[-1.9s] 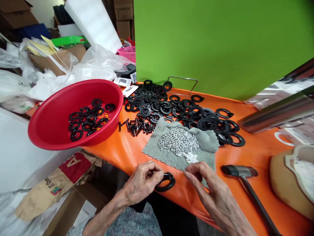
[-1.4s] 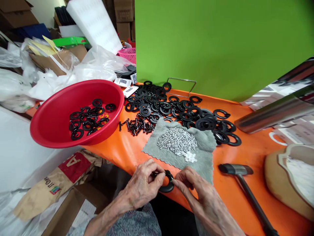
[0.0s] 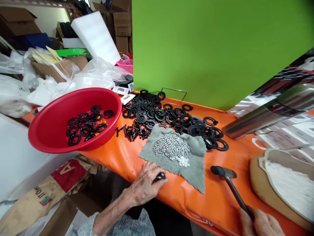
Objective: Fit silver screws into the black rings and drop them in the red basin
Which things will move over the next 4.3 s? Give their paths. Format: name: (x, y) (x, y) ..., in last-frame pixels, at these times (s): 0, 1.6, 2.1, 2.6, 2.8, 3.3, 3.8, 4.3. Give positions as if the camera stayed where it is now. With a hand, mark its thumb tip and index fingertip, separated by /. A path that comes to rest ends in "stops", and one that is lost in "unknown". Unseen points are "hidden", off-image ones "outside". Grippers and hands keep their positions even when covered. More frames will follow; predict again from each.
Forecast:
black plastic ring: (159, 177) (118, 130) hidden hidden hidden hidden hidden hidden
black plastic pin: hidden hidden hidden hidden hidden (159, 172) (162, 172) (167, 172)
left hand: (164, 180)/(168, 176) (125, 134)/(127, 128) (132, 133)/(133, 135) (142, 132)/(143, 132) (145, 137)/(145, 138) (165, 174)/(160, 170) (168, 174)/(166, 173) (169, 175)/(168, 176)

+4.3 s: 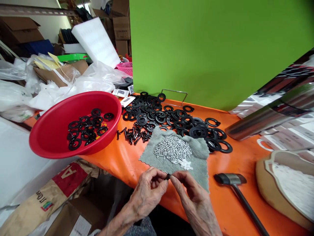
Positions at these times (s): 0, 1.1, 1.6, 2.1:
black plastic ring: hidden hidden (172, 168) (166, 185)
black plastic pin: (167, 177) hidden hidden (189, 197)
left hand: (169, 181)/(169, 182) (176, 129)/(184, 127) (170, 159)/(171, 161) (167, 196)/(165, 174)

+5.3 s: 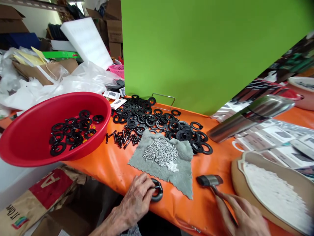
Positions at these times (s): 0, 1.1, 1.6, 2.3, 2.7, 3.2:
silver screw: hidden hidden (167, 179) (159, 183) (158, 187) hidden
left hand: (151, 188)/(156, 193) (157, 182)/(153, 187) (158, 182)/(154, 188) (152, 186)/(155, 189) (150, 188)/(154, 192) (151, 204)/(158, 198)

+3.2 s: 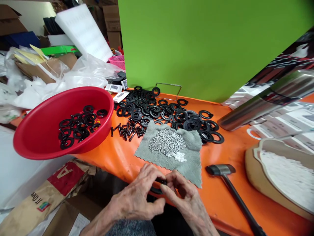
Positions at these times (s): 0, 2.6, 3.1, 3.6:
black mallet: (226, 180) hidden (237, 182) (237, 182)
black plastic ring: (159, 184) (155, 174) hidden hidden
left hand: (159, 194)/(167, 187) (159, 176)/(161, 175) (76, 108)/(71, 102) (130, 136)/(131, 134)

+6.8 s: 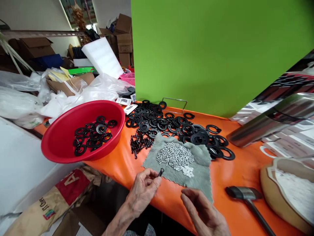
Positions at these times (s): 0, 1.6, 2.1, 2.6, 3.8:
black plastic ring: hidden hidden hidden (180, 173) (173, 191)
black plastic pin: (160, 174) (187, 202) (190, 202) (192, 203) (185, 202)
left hand: (164, 177)/(159, 180) (183, 197)/(185, 199) (196, 139)/(198, 136) (173, 173)/(179, 178) (179, 201)/(185, 203)

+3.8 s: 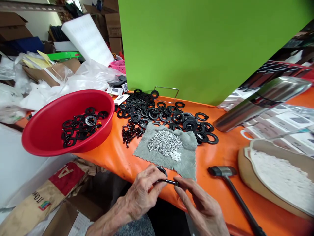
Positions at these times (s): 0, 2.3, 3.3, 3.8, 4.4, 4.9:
black mallet: (227, 181) (227, 181) hidden hidden (219, 180) (219, 180)
left hand: (165, 182)/(171, 183) (157, 173)/(162, 176) (158, 174)/(161, 179) stops
right hand: (175, 188)/(172, 180) (173, 182)/(158, 175) unknown

